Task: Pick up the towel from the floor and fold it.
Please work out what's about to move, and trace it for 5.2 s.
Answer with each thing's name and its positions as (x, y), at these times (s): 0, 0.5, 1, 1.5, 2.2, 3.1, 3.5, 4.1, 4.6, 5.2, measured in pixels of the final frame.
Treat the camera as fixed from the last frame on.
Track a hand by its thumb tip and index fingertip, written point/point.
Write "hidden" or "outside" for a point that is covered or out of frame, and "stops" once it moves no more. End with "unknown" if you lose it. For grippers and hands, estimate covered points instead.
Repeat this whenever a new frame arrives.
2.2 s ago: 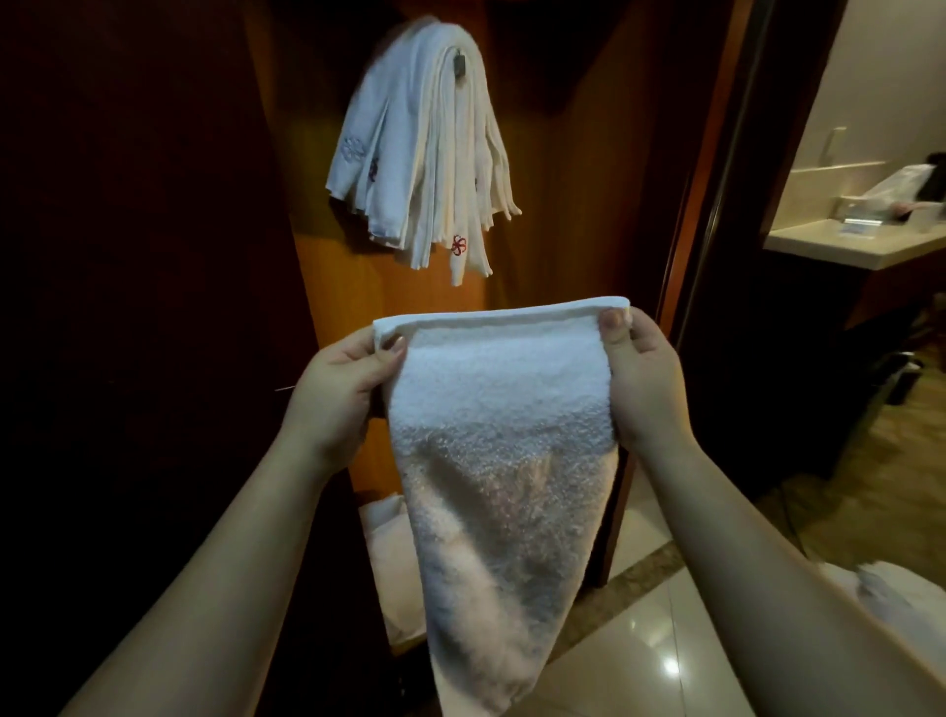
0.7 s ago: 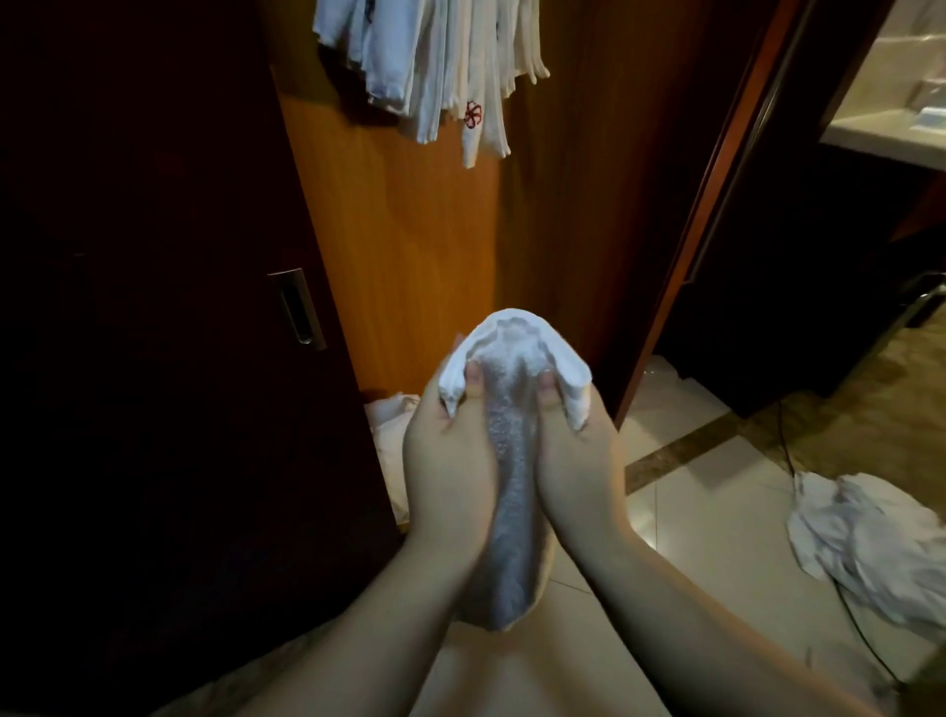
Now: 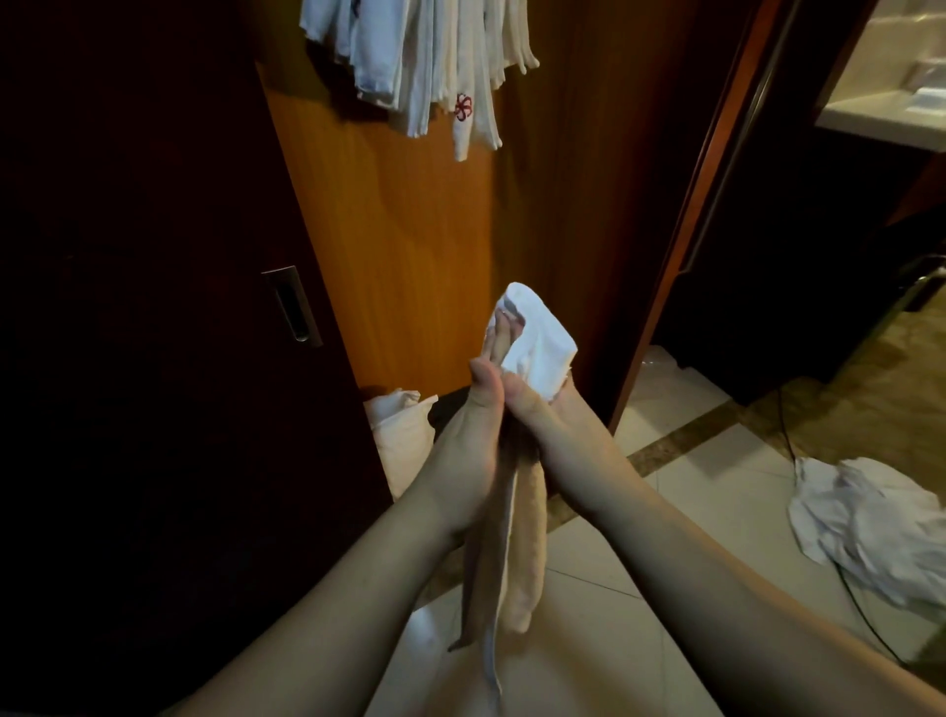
white terry towel with dark flower emblem: (510, 466) (527, 450) (552, 421) (485, 389) (449, 351) (463, 339) (465, 314) (462, 235) (513, 276) (492, 367)
left hand: (520, 366)/(509, 333) (464, 329)/(496, 333) (539, 308)/(551, 297) (474, 177)/(488, 193) (431, 124)/(448, 134) (408, 58)/(430, 82) outside/(457, 21) outside outside (452, 126)/(450, 159)
right hand: (477, 373)/(483, 351) (559, 289)/(517, 317) (610, 158)/(501, 221) (562, 368)/(511, 374) (494, 381)/(479, 388) (532, 366)/(511, 359) (533, 335)/(530, 335) (520, 281)/(483, 281) (513, 349)/(477, 317) (523, 338)/(471, 345)

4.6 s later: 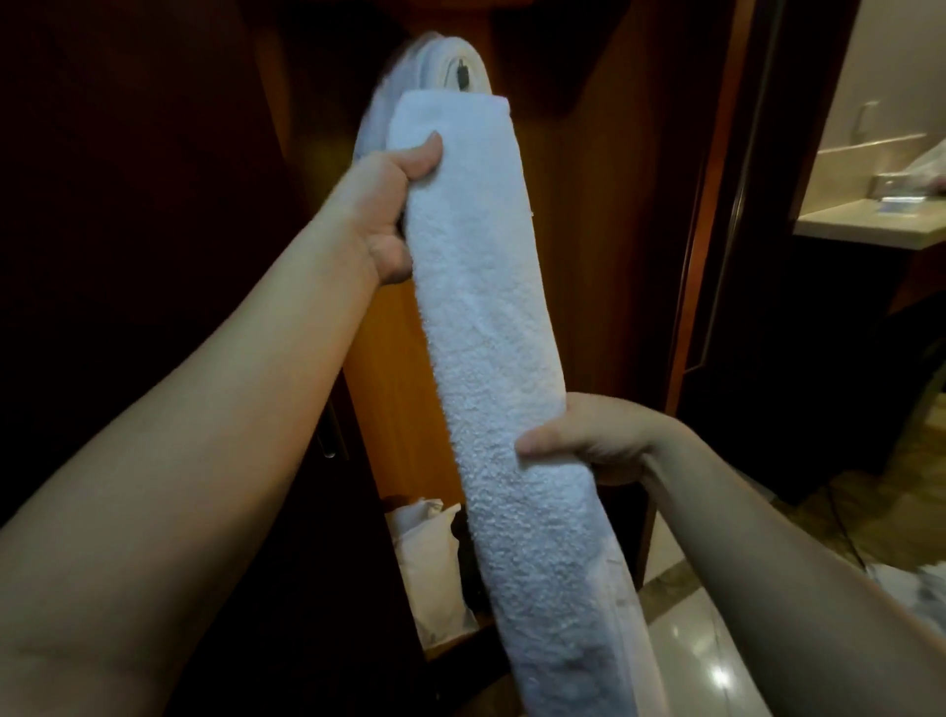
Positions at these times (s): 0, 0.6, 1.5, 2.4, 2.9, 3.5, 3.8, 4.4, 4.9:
white terry towel with dark flower emblem: (506, 407) (498, 482) (517, 329) (542, 316) (502, 298) (542, 297) (525, 265) (526, 279) (546, 302)
left hand: (451, 152)/(463, 174) (458, 279)/(458, 301) (515, 338)/(494, 325) (535, 315)/(494, 295) (436, 341)/(438, 332) (383, 418)/(380, 415) (357, 378)/(357, 366) (320, 387)/(326, 365) (376, 444)/(360, 441)
right hand: (506, 471)/(478, 441) (513, 461)/(474, 466) (508, 229)/(479, 271) (486, 207)/(495, 280) (531, 229)/(524, 268) (608, 185)/(593, 216) (638, 147)/(613, 176) (646, 196)/(636, 206) (659, 232)/(605, 250)

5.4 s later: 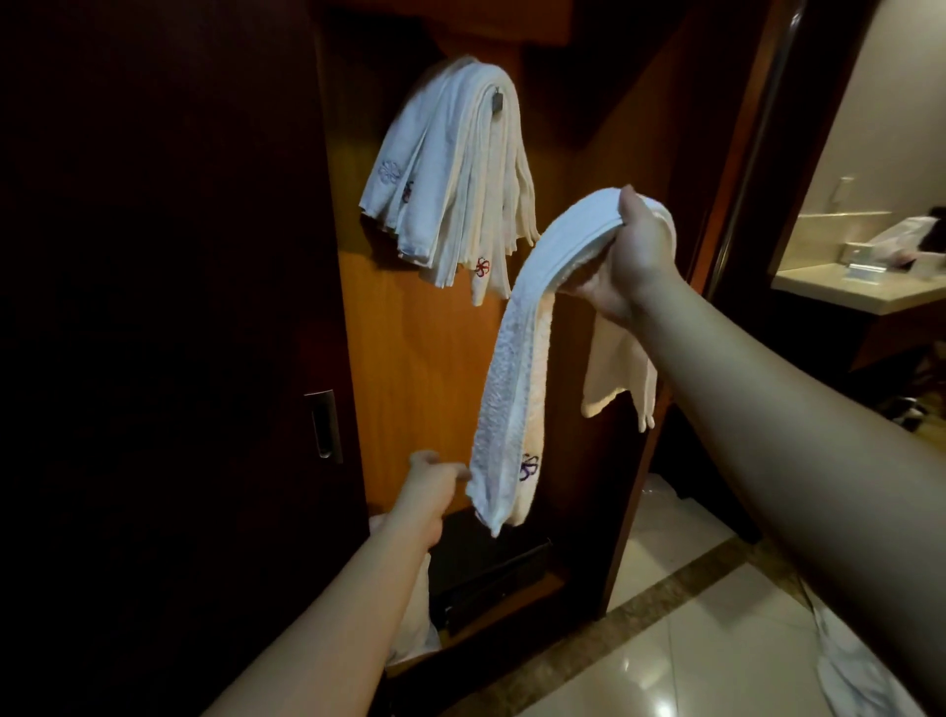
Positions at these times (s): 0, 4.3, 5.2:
white terry towel with dark flower emblem: (550, 273) (452, 73) hidden
left hand: (473, 476)/(451, 458) (417, 158)/(404, 186) (548, 405)/(539, 382)
right hand: (611, 195)/(582, 221) (539, 155)/(523, 176) (599, 412)/(598, 393)

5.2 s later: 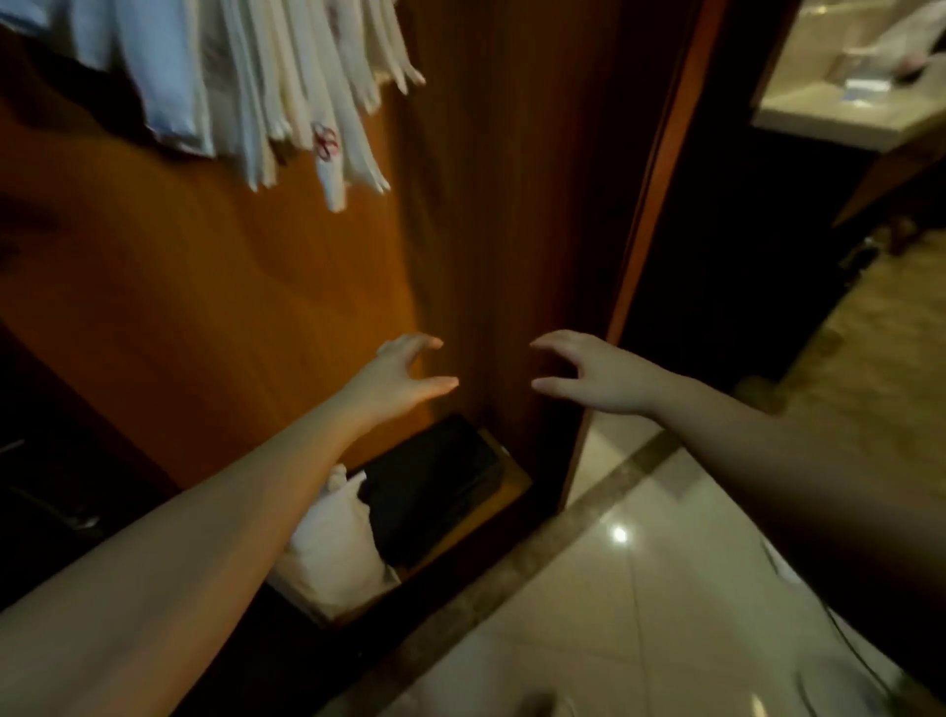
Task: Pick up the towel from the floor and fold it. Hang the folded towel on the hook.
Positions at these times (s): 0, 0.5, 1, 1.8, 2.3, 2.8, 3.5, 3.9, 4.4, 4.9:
white towel with red flower emblem and tag: hidden hidden hidden (852, 524) (852, 524) (844, 522) (862, 503) (911, 431) (929, 339) (919, 334)
left hand: (453, 375)/(441, 334) (631, 497)/(619, 461) (794, 496)/(772, 472) (835, 449)/(826, 447) (833, 488)/(826, 490) (829, 511)/(823, 511) (835, 470)/(831, 472) (865, 387)/(863, 390) (889, 290)/(879, 289) (778, 264)/(759, 271)
right hand: (530, 379)/(530, 339) (689, 556)/(695, 513) (874, 565)/(872, 555) (903, 485)/(903, 494) (870, 514)/(872, 523) (840, 517)/(844, 519) (906, 527)/(908, 532) outside outside outside

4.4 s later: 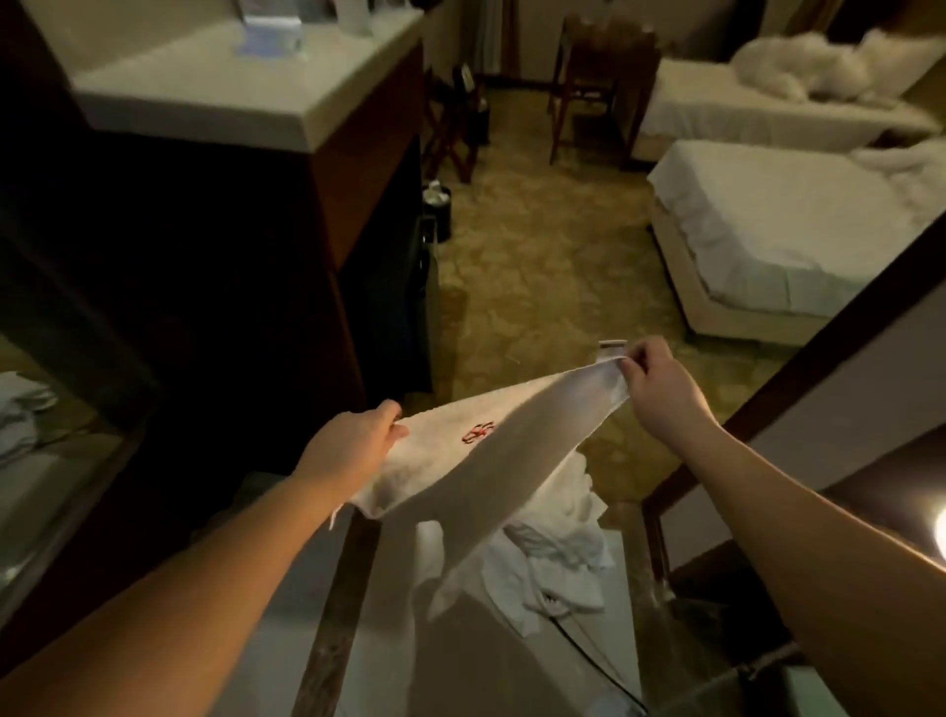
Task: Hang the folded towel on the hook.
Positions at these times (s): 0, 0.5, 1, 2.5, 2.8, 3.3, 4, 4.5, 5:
white towel with red flower emblem and tag: (488, 466) outside hidden hidden hidden hidden hidden hidden hidden
left hand: (406, 422)/(399, 410) outside unknown
right hand: (622, 356)/(623, 359) (653, 428)/(660, 441) unknown

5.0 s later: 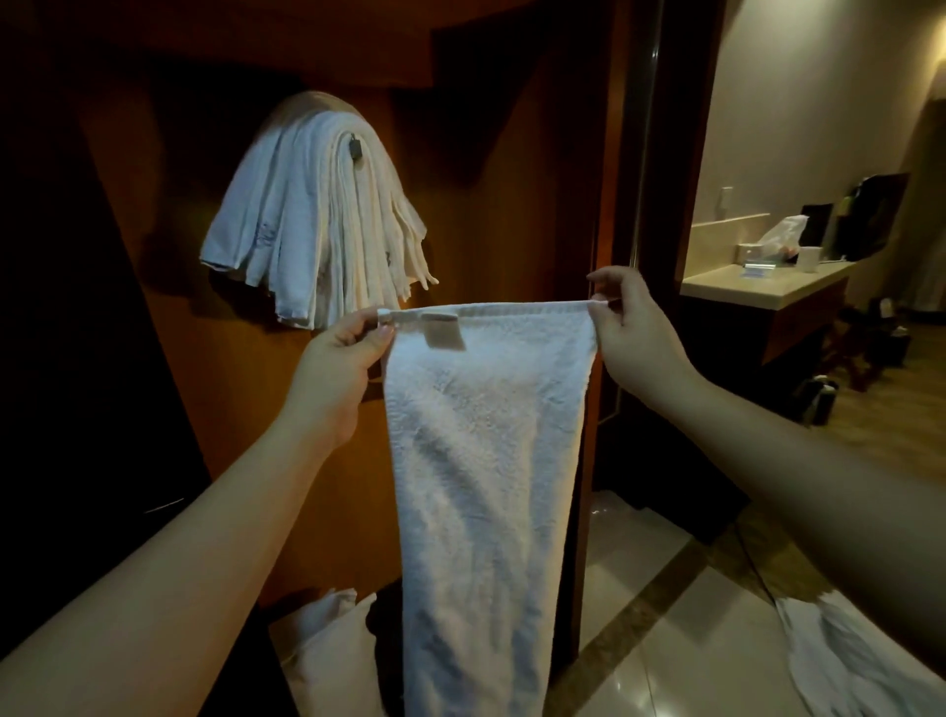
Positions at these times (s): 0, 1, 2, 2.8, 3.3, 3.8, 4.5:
white towel with red flower emblem and tag: (480, 503) (514, 513) (501, 512) (500, 529) (487, 611) (482, 651) (502, 629)
left hand: (386, 327)/(407, 313) (420, 339)/(449, 335) (423, 337)/(442, 332) (424, 390)/(436, 385) (440, 480)/(449, 495) (483, 519)/(485, 503) (494, 452)/(519, 493)
right hand: (591, 297)/(591, 272) (605, 382)/(578, 414) (578, 364)/(549, 378) (555, 371)/(533, 393) (537, 491)/(520, 512) (491, 534)/(479, 541) (481, 525)/(481, 505)

